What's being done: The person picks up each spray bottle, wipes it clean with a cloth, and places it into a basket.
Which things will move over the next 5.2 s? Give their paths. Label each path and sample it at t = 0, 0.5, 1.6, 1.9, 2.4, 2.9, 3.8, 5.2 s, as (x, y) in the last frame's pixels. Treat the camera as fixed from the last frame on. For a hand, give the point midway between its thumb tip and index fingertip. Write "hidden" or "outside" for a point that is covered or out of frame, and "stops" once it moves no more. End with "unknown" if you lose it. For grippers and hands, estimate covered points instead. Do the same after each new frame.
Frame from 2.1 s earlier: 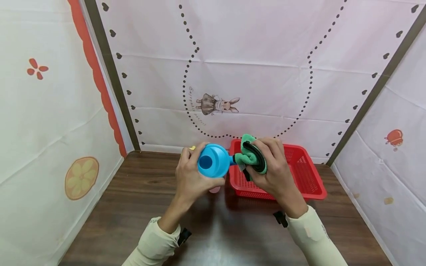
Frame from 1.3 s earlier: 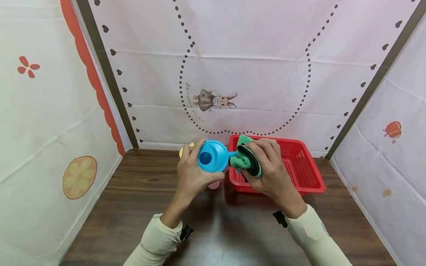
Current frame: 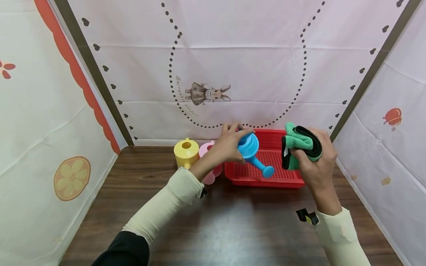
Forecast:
blue watering can: (248, 146) (245, 157) (245, 163) (242, 163) (233, 167) stops
yellow watering can: (186, 154) (186, 154) (186, 154) (186, 154) (186, 154) (186, 154) (182, 155) (202, 151)
green cloth with black trim: (300, 146) (290, 147) (286, 151) (282, 150) (274, 151) (272, 152) (271, 155) (216, 155)
left hand: (242, 146) (240, 152) (243, 156) (240, 157) (226, 149) (169, 143) (179, 152) (213, 146)
right hand: (288, 137) (278, 139) (273, 142) (269, 143) (262, 143) (260, 144) (259, 148) (205, 157)

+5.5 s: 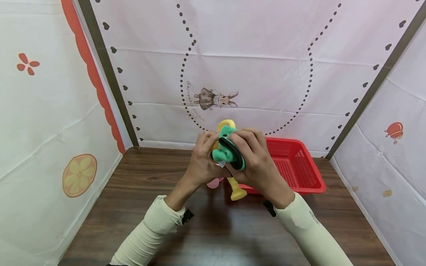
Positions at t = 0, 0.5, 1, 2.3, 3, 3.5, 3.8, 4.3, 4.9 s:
green cloth with black trim: (228, 149) (244, 140) (242, 149) (236, 133) (237, 149) (225, 152) (231, 147) (248, 138) (253, 142)
left hand: (223, 152) (220, 150) (218, 145) (219, 150) (214, 144) (217, 145) (217, 152) (216, 156) (207, 155)
right hand: (218, 149) (233, 138) (231, 149) (224, 132) (225, 149) (213, 153) (219, 144) (235, 131) (240, 137)

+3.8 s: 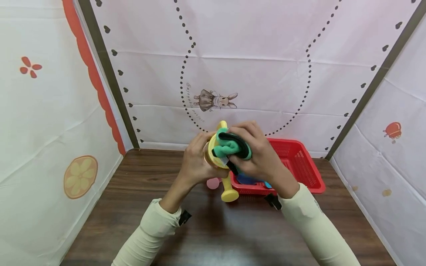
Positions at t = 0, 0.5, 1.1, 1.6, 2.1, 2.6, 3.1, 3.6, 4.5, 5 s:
yellow watering can: (218, 151) (223, 154) (221, 154) (224, 161) (224, 163) (226, 159) (226, 159) (224, 162) (224, 157) (223, 156)
green cloth with black trim: (231, 147) (247, 138) (253, 142) (244, 149) (235, 149) (247, 145) (253, 144) (231, 152) (254, 147) (247, 147)
left hand: (217, 152) (216, 157) (207, 155) (213, 161) (217, 161) (210, 160) (209, 161) (214, 163) (208, 160) (211, 158)
right hand: (219, 144) (235, 132) (240, 137) (231, 143) (222, 144) (236, 138) (241, 137) (220, 148) (243, 142) (235, 143)

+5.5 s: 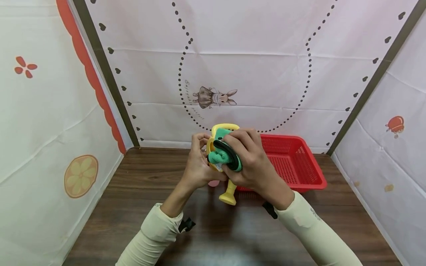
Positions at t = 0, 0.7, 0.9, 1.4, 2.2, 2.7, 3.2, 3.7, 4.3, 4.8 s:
yellow watering can: (221, 151) (219, 148) (219, 147) (217, 145) (216, 145) (220, 145) (219, 152) (219, 162) (214, 154) (215, 156)
green cloth with black trim: (224, 152) (244, 142) (249, 141) (232, 146) (237, 142) (261, 140) (259, 145) (242, 150) (237, 159) (254, 150)
left hand: (212, 155) (204, 151) (202, 150) (203, 149) (203, 145) (197, 146) (200, 156) (212, 164) (207, 157) (204, 158)
right hand: (215, 151) (232, 141) (238, 138) (222, 143) (226, 142) (247, 134) (246, 138) (229, 146) (224, 159) (242, 145)

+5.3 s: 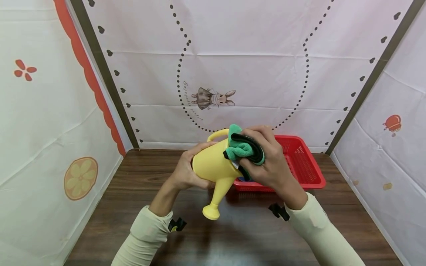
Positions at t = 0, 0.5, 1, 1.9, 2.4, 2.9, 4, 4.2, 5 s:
yellow watering can: (216, 162) (211, 156) (208, 153) (214, 162) (207, 154) (213, 161) (212, 151) (211, 152) (217, 159)
green cloth with black trim: (244, 149) (237, 159) (249, 157) (242, 155) (245, 160) (250, 151) stops
left hand: (207, 164) (204, 158) (197, 159) (207, 163) (197, 159) (203, 166) (195, 149) (191, 146) (198, 148)
right hand: (231, 144) (224, 156) (234, 151) (230, 150) (232, 155) (236, 146) (238, 149) (240, 149) (239, 146)

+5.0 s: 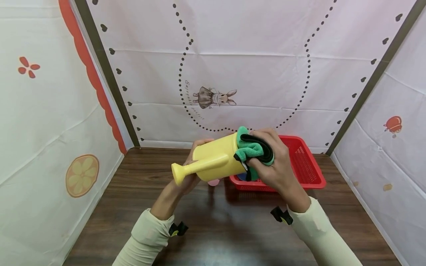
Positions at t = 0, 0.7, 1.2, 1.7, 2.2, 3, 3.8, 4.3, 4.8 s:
yellow watering can: (218, 158) (214, 148) (219, 153) (216, 151) (218, 152) (221, 158) (218, 154) (223, 159) (222, 156)
green cloth with black trim: (253, 151) (253, 158) (254, 150) (251, 155) (256, 157) (256, 152) (255, 156) (258, 151) (238, 150)
left hand: (200, 147) (187, 133) (197, 140) (196, 138) (201, 152) (204, 154) (196, 153) (202, 161) (211, 159)
right hand: (241, 145) (240, 152) (241, 144) (238, 149) (243, 152) (242, 145) (241, 151) (244, 143) (227, 149)

